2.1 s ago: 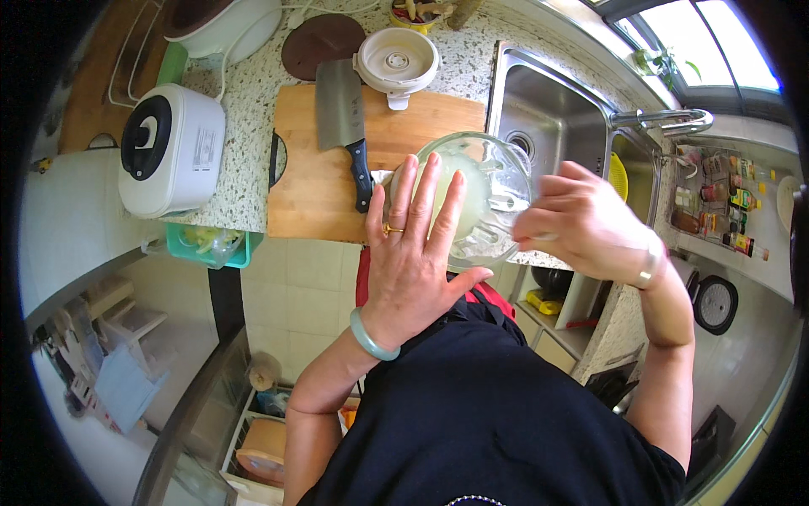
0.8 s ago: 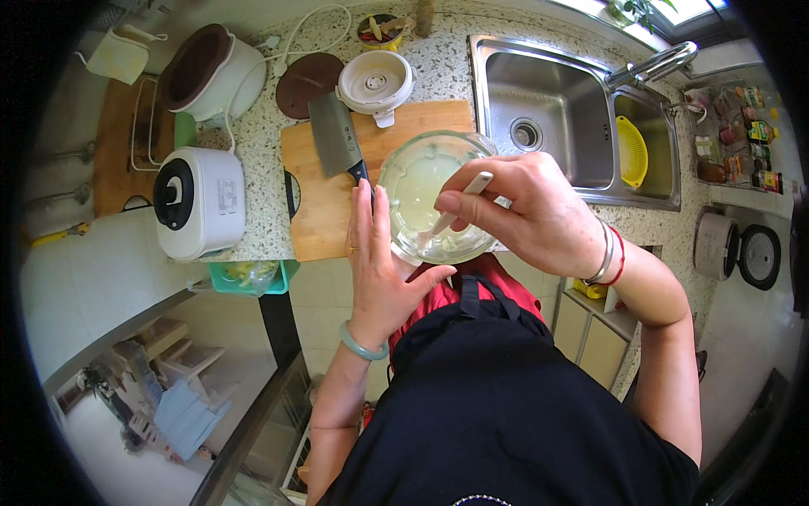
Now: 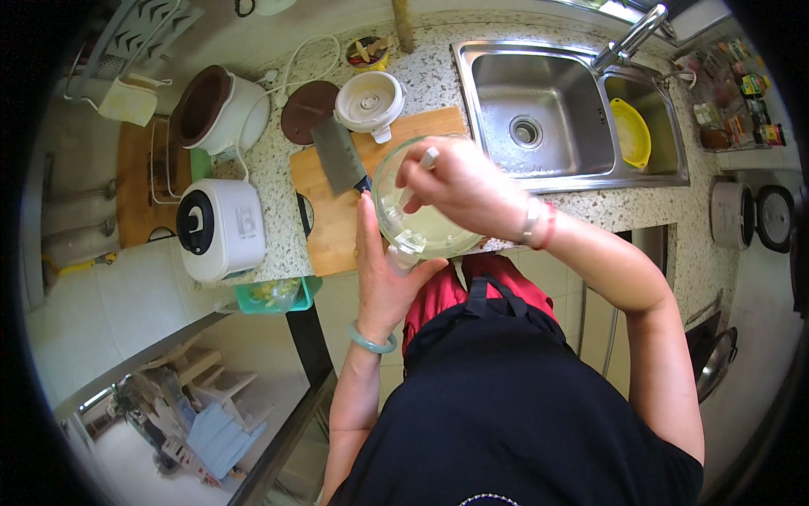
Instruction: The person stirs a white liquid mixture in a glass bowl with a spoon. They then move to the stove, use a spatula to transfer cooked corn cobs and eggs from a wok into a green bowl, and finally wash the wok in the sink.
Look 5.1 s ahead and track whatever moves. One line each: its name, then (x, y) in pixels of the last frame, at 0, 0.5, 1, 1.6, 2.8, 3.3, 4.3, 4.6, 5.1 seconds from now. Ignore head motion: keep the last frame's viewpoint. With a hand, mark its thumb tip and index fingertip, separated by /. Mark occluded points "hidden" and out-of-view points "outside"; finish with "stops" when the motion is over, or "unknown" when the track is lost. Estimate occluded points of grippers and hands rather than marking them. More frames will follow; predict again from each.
white spoon: (407, 192) (409, 178) (410, 154) (404, 164) (429, 170) (434, 171) (445, 177) (435, 192) (437, 197)
left hand: (446, 259)/(363, 194) (442, 259)/(364, 198) (443, 257)/(368, 200) (417, 205)/(375, 155) (392, 185)/(377, 148) (393, 182)/(380, 146) (392, 194)/(376, 159) stops
right hand: (405, 175)/(413, 187) (403, 161)/(415, 175) (417, 124)/(413, 146) (410, 136)/(413, 150) (463, 149)/(467, 142) (468, 148)/(475, 144) (484, 155)/(491, 151) (456, 175)/(456, 165) (447, 183)/(455, 177)

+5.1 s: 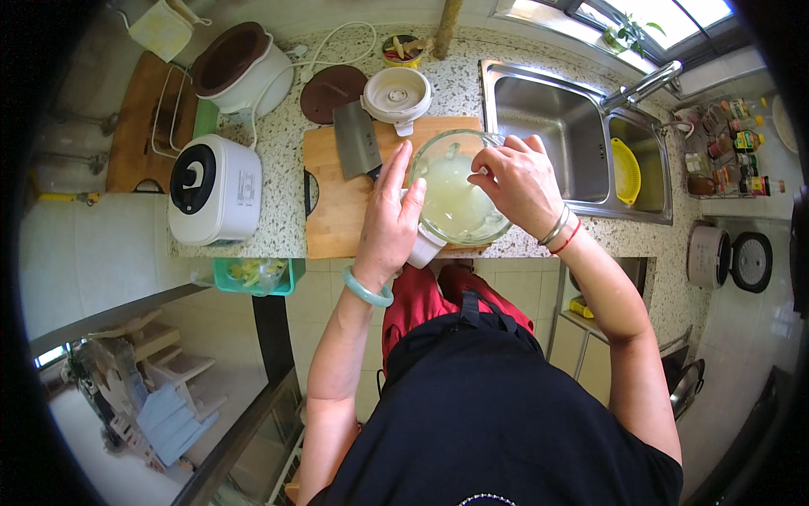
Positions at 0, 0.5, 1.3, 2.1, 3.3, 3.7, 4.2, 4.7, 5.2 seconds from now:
steel wok lid: (688, 387) (688, 387) (688, 387) (688, 387) (688, 387) (685, 397) (695, 399) (703, 352) (683, 257)
left hand: (421, 181)/(406, 145) (420, 181)/(407, 143) (419, 155)/(432, 107) (692, 316)/(695, 309) (693, 393)/(684, 395) (681, 398)/(679, 395) (687, 403)/(688, 401) (700, 368)/(701, 360) (685, 282)/(685, 271)
right hand: (474, 180)/(482, 175) (483, 162)/(486, 149) (589, 174)/(558, 147) (691, 381)/(696, 345) (665, 432)/(665, 416) (673, 410)/(674, 403) (683, 415)/(685, 408) (696, 380)/(699, 367) (687, 293)/(686, 278)

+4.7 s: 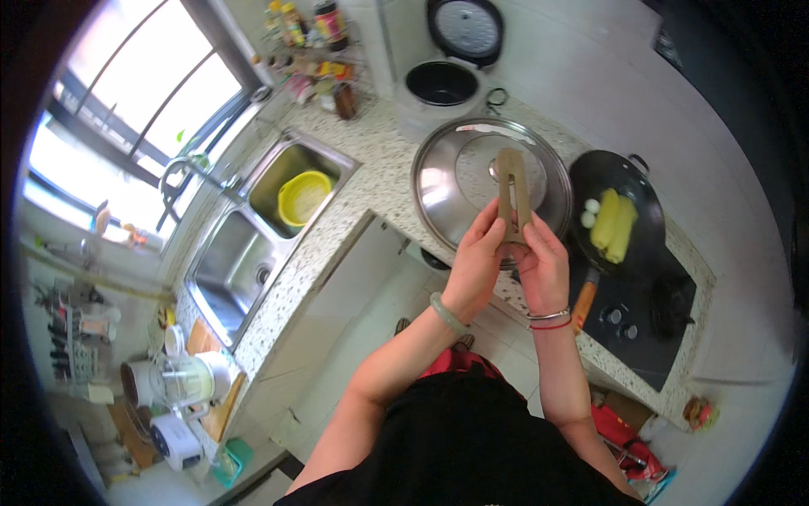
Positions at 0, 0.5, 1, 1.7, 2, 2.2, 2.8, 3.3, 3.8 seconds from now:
steel wok lid: (492, 190) (346, 190) (342, 175) (345, 176) (350, 174) stops
yellow colander: (305, 199) (305, 199) (305, 199) (305, 199) (305, 199) (305, 199) (324, 210) (322, 206) (286, 197)
green plastic bowl: hidden hidden hidden hidden (297, 220) (297, 220) hidden hidden (253, 182)
left hand: (499, 217)/(506, 198) (351, 210)/(357, 196) (341, 198)/(347, 189) (345, 197)/(351, 187) (343, 195)/(351, 190) (309, 198)/(316, 196) (299, 213)/(288, 215) (295, 210)/(293, 199) (258, 204)/(250, 187)
right hand: (531, 225)/(520, 205) (374, 206)/(367, 196) (359, 195)/(357, 187) (362, 194)/(360, 186) (373, 191)/(369, 185) (387, 195)/(369, 202) (324, 227)/(332, 238) (324, 232)/(329, 231) (297, 231)/(296, 230)

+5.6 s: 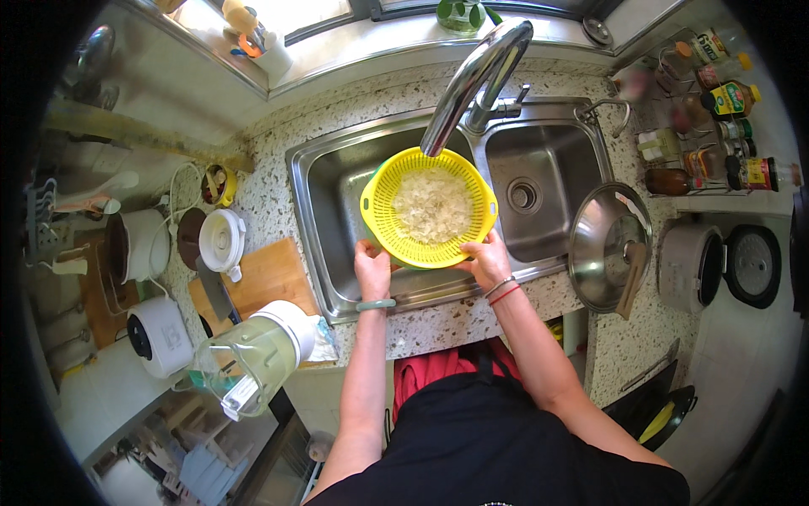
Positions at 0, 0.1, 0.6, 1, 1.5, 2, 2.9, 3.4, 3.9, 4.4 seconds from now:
yellow colander: (429, 207) (430, 208) (470, 192) (517, 193) (538, 190) (528, 196) stops
green plastic bowl: (383, 171) (382, 172) (398, 218) (396, 230) (396, 230) (395, 229) (395, 238) (401, 235) (429, 233) (629, 343)
left hand: (386, 242)/(377, 239) (385, 242)/(377, 241) (383, 243)/(363, 232) (362, 241)/(339, 235) (525, 186)/(503, 161) (419, 216)/(407, 200) (359, 221)/(347, 216) (381, 192)/(365, 182) (371, 243)/(359, 225) (604, 320)/(605, 287)
right hand: (461, 245)/(468, 219) (463, 245)/(470, 219) (487, 242)/(496, 221) (512, 241)/(523, 221) (511, 220)/(506, 214) (517, 219)/(510, 214) (433, 247)/(432, 249) (424, 251)/(426, 253) (486, 253)/(498, 230) (640, 384)/(645, 371)

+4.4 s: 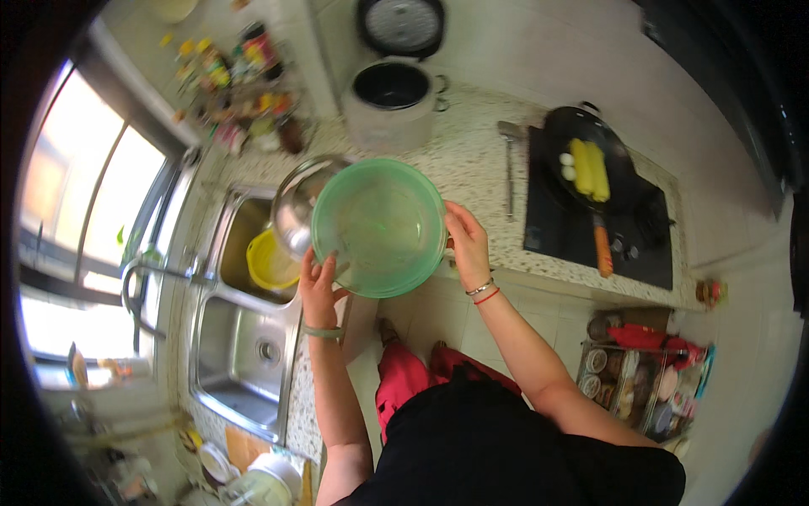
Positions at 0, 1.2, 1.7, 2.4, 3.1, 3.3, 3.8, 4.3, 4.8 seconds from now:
green plastic bowl: (379, 228) (458, 192) (464, 192) (477, 180) stops
metal slotted spatula: (509, 164) (511, 159) (613, 169) (627, 203) (619, 210) (623, 213) (635, 218) (638, 194) (536, 181)
corn cob in pale husk: (597, 172) (597, 172) (597, 172) (597, 172) (601, 169) (606, 168) (621, 169) (615, 136) (508, 129)
left hand: (331, 258)/(317, 244) (424, 202)/(411, 195) (431, 199)/(415, 193) (584, 183)/(590, 177) (590, 184)/(590, 171) (595, 184)/(595, 164) (608, 183)/(602, 162) (560, 134)/(553, 126) (472, 148)/(464, 144)
right hand: (448, 215)/(441, 204) (512, 209)/(522, 203) (610, 235)/(613, 231) (636, 240)/(636, 238) (629, 247)/(622, 245) (631, 252)/(623, 250) (643, 260)/(636, 253) (652, 241)/(642, 232) (560, 237)/(550, 226)

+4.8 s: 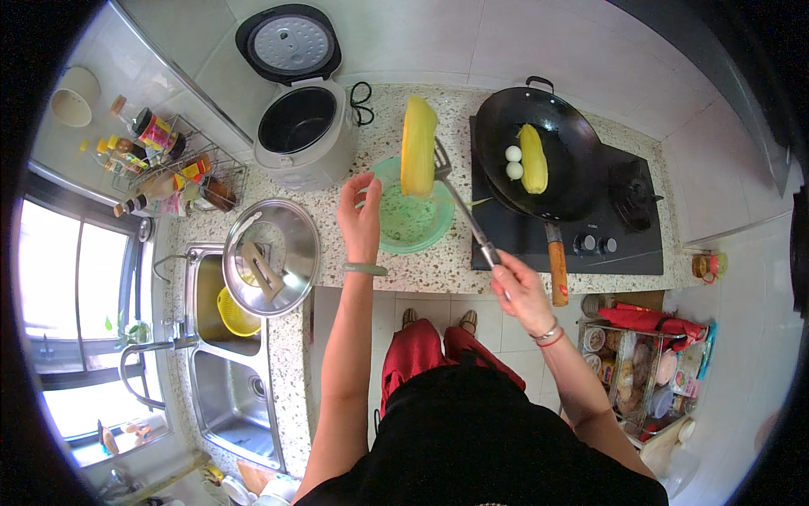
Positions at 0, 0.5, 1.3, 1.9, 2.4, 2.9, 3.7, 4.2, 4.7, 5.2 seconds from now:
metal slotted spatula: (460, 205) (432, 227) (455, 220) (578, 194) (568, 197) (567, 211) (567, 212) (457, 224) (416, 225) (433, 242)
corn cob in pale husk: (418, 147) (382, 190) (402, 196) (403, 203) stops
corn cob in yellow husk: (532, 159) (532, 159) (532, 159) (532, 159) (533, 159) (534, 158) (531, 142) (405, 162) (367, 204) (377, 198)
left hand: (377, 183)/(372, 176) (389, 229)/(379, 218) (391, 223)/(382, 211) (500, 185)/(504, 173) (514, 185)/(518, 177) (521, 179)/(520, 172) (513, 166)/(502, 127) (388, 190)/(381, 170) (371, 234)/(363, 218) (371, 220)/(365, 207)
right hand: (496, 269)/(487, 253) (461, 278)/(462, 262) (487, 284)/(492, 259) (595, 248)/(597, 237) (589, 241)/(583, 233) (589, 251)/(579, 246) (590, 272)/(579, 256) (495, 289)/(485, 270) (447, 292)/(450, 270) (463, 306)/(466, 280)

